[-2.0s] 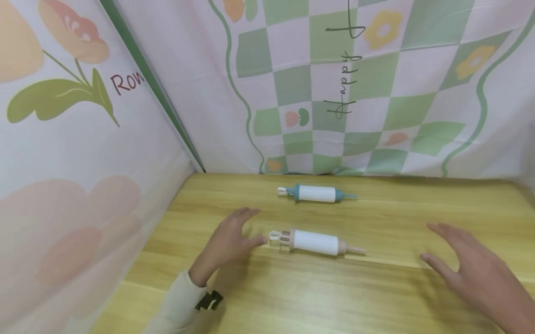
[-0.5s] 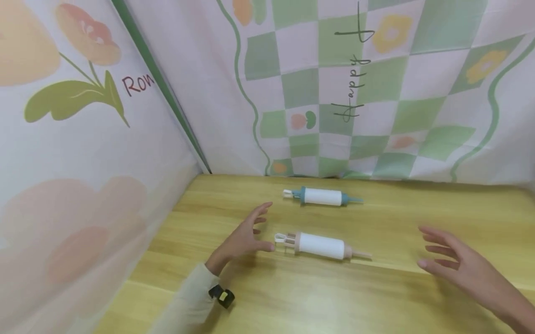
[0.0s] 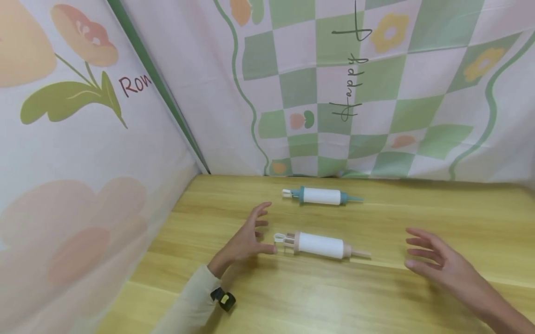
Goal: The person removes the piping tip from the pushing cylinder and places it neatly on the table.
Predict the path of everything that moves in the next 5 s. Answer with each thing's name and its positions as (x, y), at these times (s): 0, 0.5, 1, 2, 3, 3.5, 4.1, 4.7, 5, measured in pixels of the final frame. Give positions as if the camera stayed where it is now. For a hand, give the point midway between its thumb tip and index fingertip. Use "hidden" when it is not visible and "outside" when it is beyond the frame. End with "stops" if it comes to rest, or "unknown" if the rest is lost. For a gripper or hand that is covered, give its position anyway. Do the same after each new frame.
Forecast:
left hand: (284, 225) (290, 231) (296, 234) (305, 235) (308, 238) (308, 240) (309, 242) stops
right hand: (418, 243) (409, 243) (396, 246) (380, 246) (367, 244) (361, 244) (356, 247) stops

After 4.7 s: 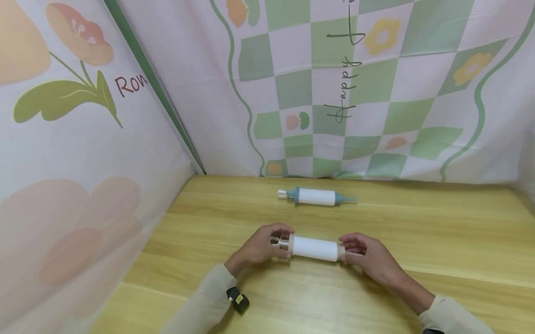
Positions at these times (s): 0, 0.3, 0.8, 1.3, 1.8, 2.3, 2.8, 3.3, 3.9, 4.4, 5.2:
white piping cylinder with pink plunger: (311, 247) (311, 247) (312, 246) (313, 246) (316, 246) (319, 244) stops
pink piping tip: (345, 253) (346, 254) (349, 252) (350, 252) (355, 252) (358, 250) stops
right hand: (350, 247) (351, 249) (352, 248) (355, 248) (360, 246) (364, 245) stops

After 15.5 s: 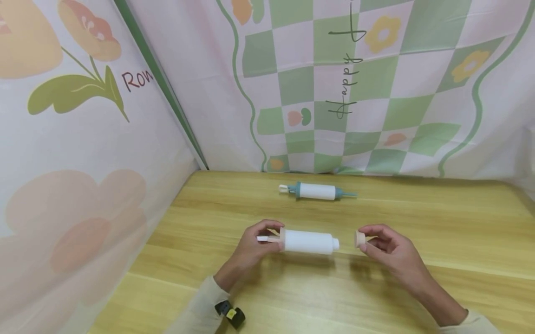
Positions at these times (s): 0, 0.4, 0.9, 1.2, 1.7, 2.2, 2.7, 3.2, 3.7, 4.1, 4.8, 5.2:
white piping cylinder with pink plunger: (304, 241) (301, 243) (296, 240) (289, 237) (285, 240) (281, 239) (278, 241) (282, 244) stops
left hand: (295, 236) (291, 238) (285, 235) (279, 234) (277, 237) (275, 240) (275, 241) (275, 239) (272, 236) (269, 232) (283, 230) (290, 229)

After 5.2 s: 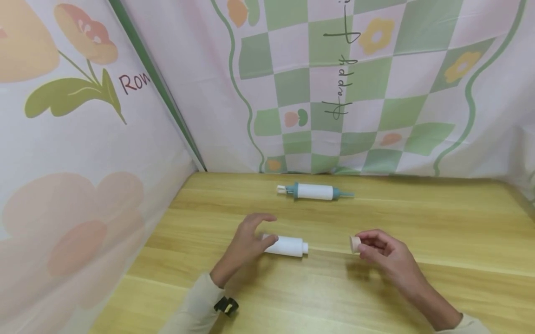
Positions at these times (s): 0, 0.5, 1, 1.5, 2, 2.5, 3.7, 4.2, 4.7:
pink piping tip: (356, 244) (355, 244) (353, 246) (351, 246) (350, 244) (346, 244) (344, 245) (343, 243) (341, 237)
left hand: (287, 229) (305, 232) (319, 235) (333, 240) (344, 244) (347, 246) (353, 246) (351, 243) (347, 237)
right hand: (369, 242) (367, 243) (365, 245) (364, 246) (363, 243) (359, 243) (356, 244) (359, 243) (361, 243)

